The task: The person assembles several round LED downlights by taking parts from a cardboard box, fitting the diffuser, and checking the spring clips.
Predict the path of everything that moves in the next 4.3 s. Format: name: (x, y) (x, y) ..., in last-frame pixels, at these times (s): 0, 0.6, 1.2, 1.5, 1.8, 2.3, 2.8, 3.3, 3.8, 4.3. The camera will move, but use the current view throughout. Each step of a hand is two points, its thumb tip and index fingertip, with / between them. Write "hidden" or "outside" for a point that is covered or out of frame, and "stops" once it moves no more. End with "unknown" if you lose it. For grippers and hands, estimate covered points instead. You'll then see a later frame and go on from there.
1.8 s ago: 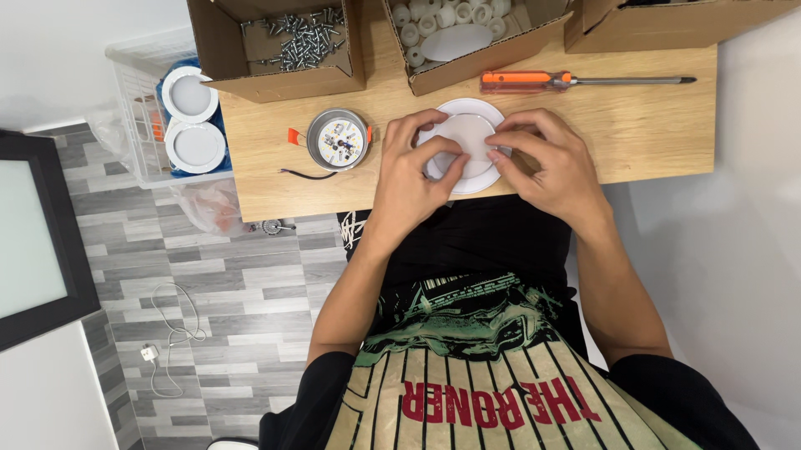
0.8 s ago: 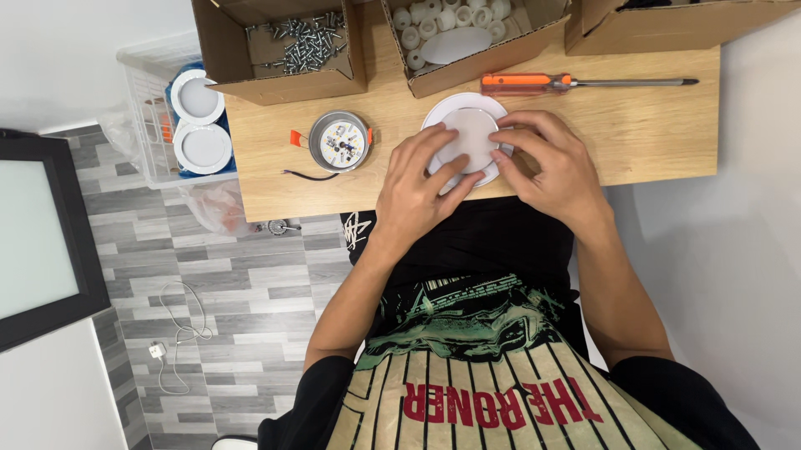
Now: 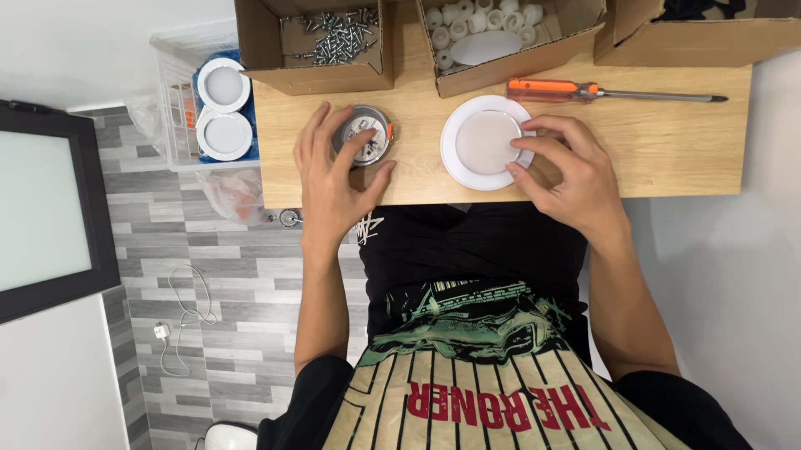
gray LED housing with orange clips: (362, 136) (397, 170) (497, 207) (506, 175) (505, 153) (496, 145) stops
left hand: (394, 165)/(376, 140) (420, 200)/(407, 195) (488, 245)/(494, 192) (482, 210)/(486, 150) (483, 188)/(482, 131) (486, 185)/(477, 125) (483, 181)/(474, 126) stops
right hand: (515, 166)/(515, 150) (520, 174)/(524, 158) (525, 226)/(546, 187) (545, 159)/(556, 145) (531, 152)/(545, 128) (515, 143)/(521, 121) (508, 144)/(516, 123) stops

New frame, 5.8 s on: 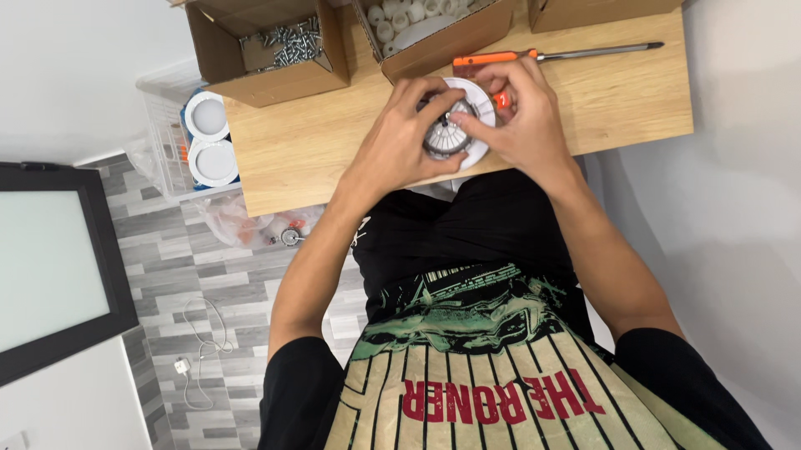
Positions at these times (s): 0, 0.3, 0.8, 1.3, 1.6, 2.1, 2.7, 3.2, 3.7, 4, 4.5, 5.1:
white plastic trim ring: (457, 124) (467, 144) (480, 177) (474, 174) (486, 175) (493, 171) (506, 158) (490, 176) (492, 173) (511, 176) (491, 154) (497, 118)
frosted diffuser disc: hidden hidden hidden hidden hidden hidden hidden hidden hidden hidden (496, 157) (494, 130)
gray LED housing with orange clips: (448, 127) (452, 154) (456, 181) (455, 180) (463, 182) (474, 177) (486, 162) (469, 179) (480, 179) (486, 181) (452, 163) (496, 99)
left hand: (469, 160)/(461, 99) (476, 190)/(467, 121) (478, 229)/(459, 152) (477, 225)/(465, 158) (488, 231)/(479, 157) (476, 189)/(481, 148) (495, 178)/(495, 135) (480, 192)/(471, 152) (498, 204)/(484, 159) (520, 216)/(484, 162) (482, 185)/(469, 139) (461, 143)/(467, 114)
right hand: (457, 122)/(478, 85) (481, 187)/(525, 92) (471, 258)/(482, 131) (473, 251)/(476, 129) (482, 257)/(485, 121) (503, 242)/(506, 120) (525, 194)/(511, 95) (506, 221)/(490, 113) (523, 191)/(483, 107) (538, 212)/(507, 105) (459, 193)/(480, 123) (514, 133)/(521, 86)

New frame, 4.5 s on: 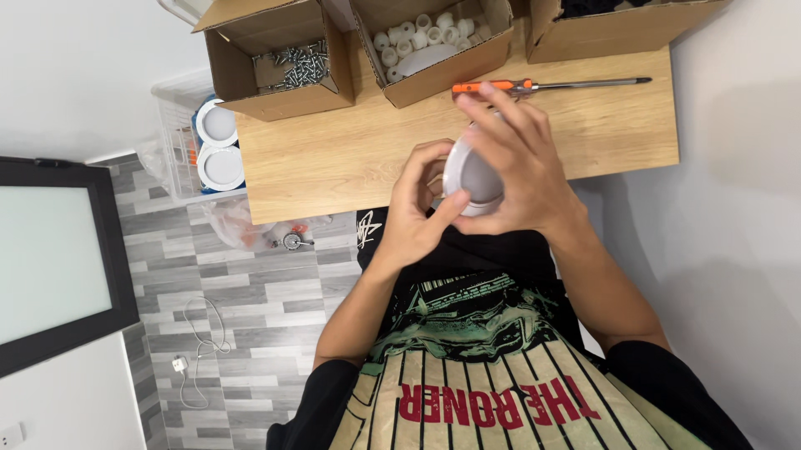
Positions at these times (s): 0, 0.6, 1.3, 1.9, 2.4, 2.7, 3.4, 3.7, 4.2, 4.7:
white plastic trim ring: (476, 172) (480, 143) (487, 160) (445, 170) (390, 197) (368, 207) (172, 154) (194, 136) (196, 118) (208, 118)
frosted diffuser disc: (482, 175) (481, 147) (488, 159) (444, 175) (392, 200) (367, 212) (164, 155) (189, 136) (191, 117) (206, 119)
gray LED housing with orange clips: (441, 179) (484, 121) (462, 139) (444, 153) (384, 182) (356, 191) hidden hidden hidden hidden
left hand: (467, 201)/(457, 157) (449, 161)/(456, 134) (452, 168)/(455, 138) (419, 189)/(411, 158) (347, 224)/(340, 197) (325, 234)/(320, 198) (165, 174)/(175, 174) (188, 139)/(194, 143) (201, 125)/(198, 126) (203, 114)/(197, 143)
right hand: (447, 207)/(467, 144) (501, 152)/(508, 110) (527, 176)/(548, 114) (486, 182)/(487, 143) (444, 207)/(443, 172) (419, 209)/(412, 168) (384, 190)/(380, 171) (383, 180)/(378, 171) (379, 182)/(374, 169) (374, 188)/(365, 175)

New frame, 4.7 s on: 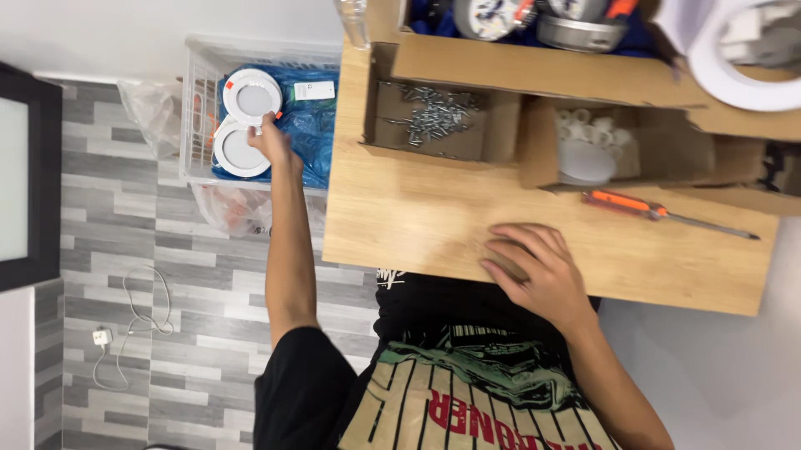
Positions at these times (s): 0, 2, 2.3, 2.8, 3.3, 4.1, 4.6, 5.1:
gray LED housing with orange clips: (582, 25) hidden (451, 241) (416, 214) (421, 211) (427, 218) stops
white plastic trim ring: (755, 48) (755, 48) (755, 48) (755, 48) (755, 48) (757, 97) (577, 271) (557, 252)
right hand: (488, 267)/(487, 254) (502, 281)/(503, 266) (505, 277)/(505, 267) (503, 274)/(503, 265) (597, 256)/(608, 246) (763, 134)/(764, 144) (591, 296)/(584, 300) (578, 281)/(572, 285)

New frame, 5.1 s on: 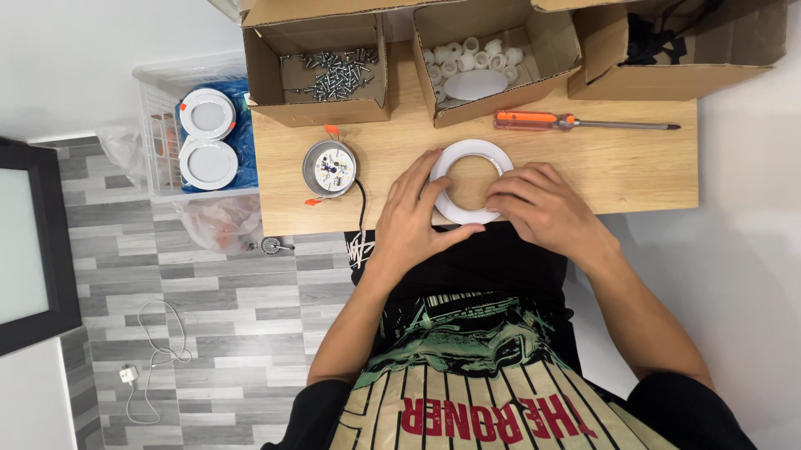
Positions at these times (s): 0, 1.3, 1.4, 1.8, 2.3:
frosted diffuser disc: (476, 85) (478, 65) (468, 80) (525, 139) (483, 183)
right hand: (498, 206)/(494, 211) (478, 72)/(481, 74) (469, 72)/(468, 72) (559, 129)/(556, 124) (508, 177)/(511, 168)

